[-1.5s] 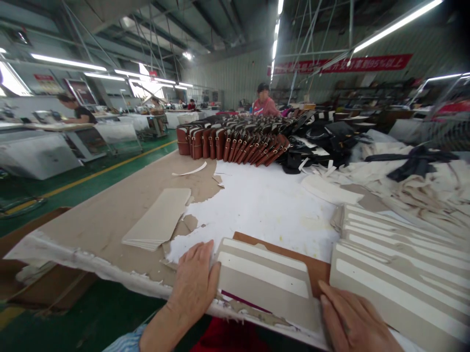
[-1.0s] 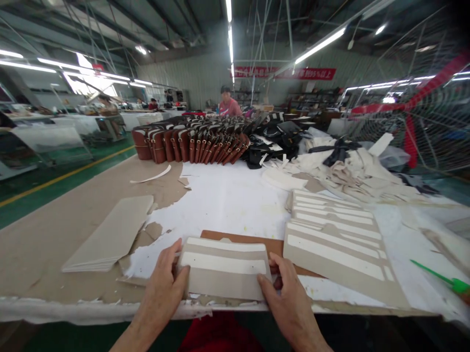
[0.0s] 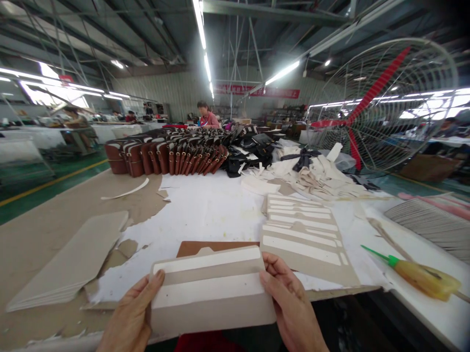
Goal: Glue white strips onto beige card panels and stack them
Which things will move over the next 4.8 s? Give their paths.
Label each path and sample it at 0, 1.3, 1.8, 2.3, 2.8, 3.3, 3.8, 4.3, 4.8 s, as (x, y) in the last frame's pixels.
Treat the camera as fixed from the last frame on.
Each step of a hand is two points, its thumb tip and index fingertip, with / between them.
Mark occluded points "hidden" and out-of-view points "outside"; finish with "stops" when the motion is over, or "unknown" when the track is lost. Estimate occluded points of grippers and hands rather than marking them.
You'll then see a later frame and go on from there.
beige card panel with white strips: (211, 291) (212, 299) (238, 302) (236, 303) (242, 302) (239, 304) (282, 328) (300, 251) (298, 262)
left hand: (170, 273)/(170, 265) (170, 270)/(174, 266) (186, 276)/(191, 286) (186, 272)/(192, 292) (186, 269)/(194, 286) (199, 270)/(200, 270) unknown
right hand: (261, 269)/(252, 258) (268, 263)/(258, 273) unknown

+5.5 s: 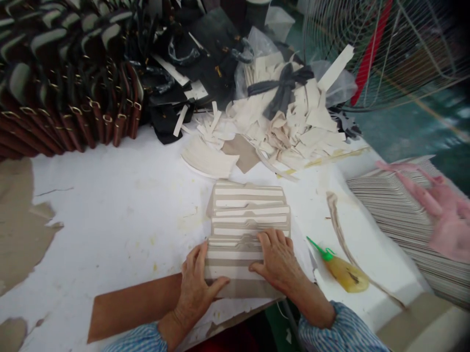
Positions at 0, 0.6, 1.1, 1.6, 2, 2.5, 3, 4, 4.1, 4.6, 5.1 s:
stack of striped beige card panels: (239, 256) (237, 267) (231, 288) (222, 291) (222, 291) (218, 287) (349, 301) outside (464, 332) outside outside
left hand: (220, 273)/(205, 243) (221, 275)/(205, 249) (217, 296)/(197, 269) (219, 308)/(189, 263) (216, 297)/(198, 269) unknown
right hand: (254, 261)/(256, 242) (256, 267)/(257, 253) (260, 297)/(258, 300) (259, 298)/(242, 277) (262, 297)/(241, 274) (246, 300)/(246, 298) (353, 346)/(358, 348) (455, 325)/(462, 335) (444, 318)/(454, 329) (451, 323)/outside outside

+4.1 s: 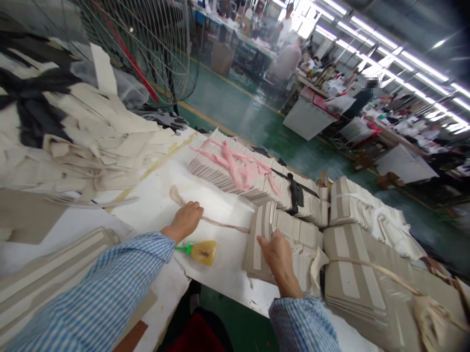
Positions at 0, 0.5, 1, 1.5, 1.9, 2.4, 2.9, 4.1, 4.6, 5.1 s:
stack of striped beige card panels: (48, 295) (48, 295) (48, 295) (48, 295) (48, 295) (48, 295) outside outside outside outside
left hand: (207, 218)/(206, 210) (258, 237)/(256, 229) (261, 241)/(258, 233) (258, 251)/(258, 255) outside outside outside outside outside outside
right hand: (261, 234)/(267, 234) (261, 236)/(270, 224) (279, 243)/(282, 232) (282, 244)/(279, 236) (162, 276)/(154, 268) (115, 268)/(112, 245) (96, 310)/(72, 293) (81, 315)/(69, 304) (73, 325)/(63, 316) (68, 329)/(43, 325)

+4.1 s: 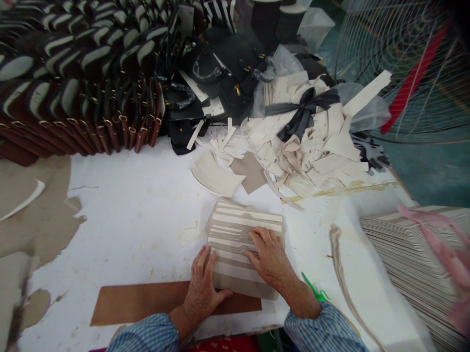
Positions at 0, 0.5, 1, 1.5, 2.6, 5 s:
stack of striped beige card panels: (239, 262) (237, 263) (235, 263) (233, 261) (246, 264) outside
left hand: (226, 285)/(214, 253) (226, 287)/(214, 254) (225, 287)/(212, 255) (229, 280)/(215, 250) (238, 269)/(240, 262) unknown
right hand: (249, 250)/(247, 237) (245, 251)/(245, 242) (248, 254)/(245, 241) (248, 256)/(244, 248) (261, 267)/(261, 258) outside

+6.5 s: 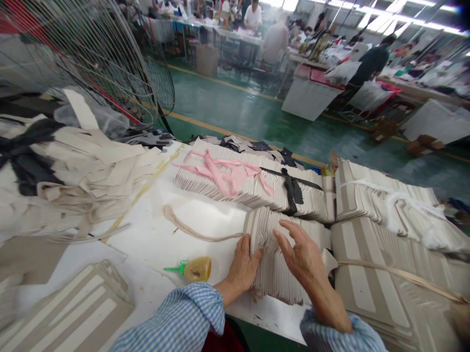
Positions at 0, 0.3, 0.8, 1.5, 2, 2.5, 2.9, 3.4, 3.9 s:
thick stack of striped beige card panels: (70, 313) (70, 313) (70, 313) (70, 313) (72, 348) (75, 345) (75, 346) (76, 345) outside
left hand: (261, 249)/(252, 234) (263, 251)/(251, 234) (265, 255)/(251, 239) outside outside outside outside outside outside
right hand: (276, 231)/(276, 222) (260, 212)/(261, 209) (257, 218)/(256, 211) (82, 301)/(85, 294) (73, 306)/(79, 294) (78, 304)/(89, 290) (80, 304)/(92, 290) (76, 309)/(90, 294) (28, 347)/(61, 327)

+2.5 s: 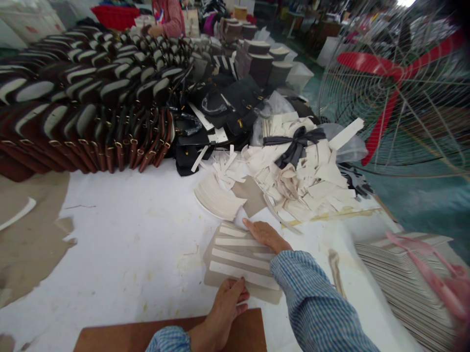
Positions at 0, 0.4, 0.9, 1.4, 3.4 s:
thick stack of striped beige card panels: (242, 260) (241, 260) (240, 259) (242, 264) (250, 303)
left hand: (244, 275)/(242, 287) (245, 277)/(242, 287) (246, 280)/(241, 288) (244, 282)/(242, 289) (221, 302)/(214, 273)
right hand: (245, 232)/(248, 229) (245, 233)/(248, 230) (242, 233)/(246, 231) (240, 238)/(245, 242) (300, 295)/(271, 284)

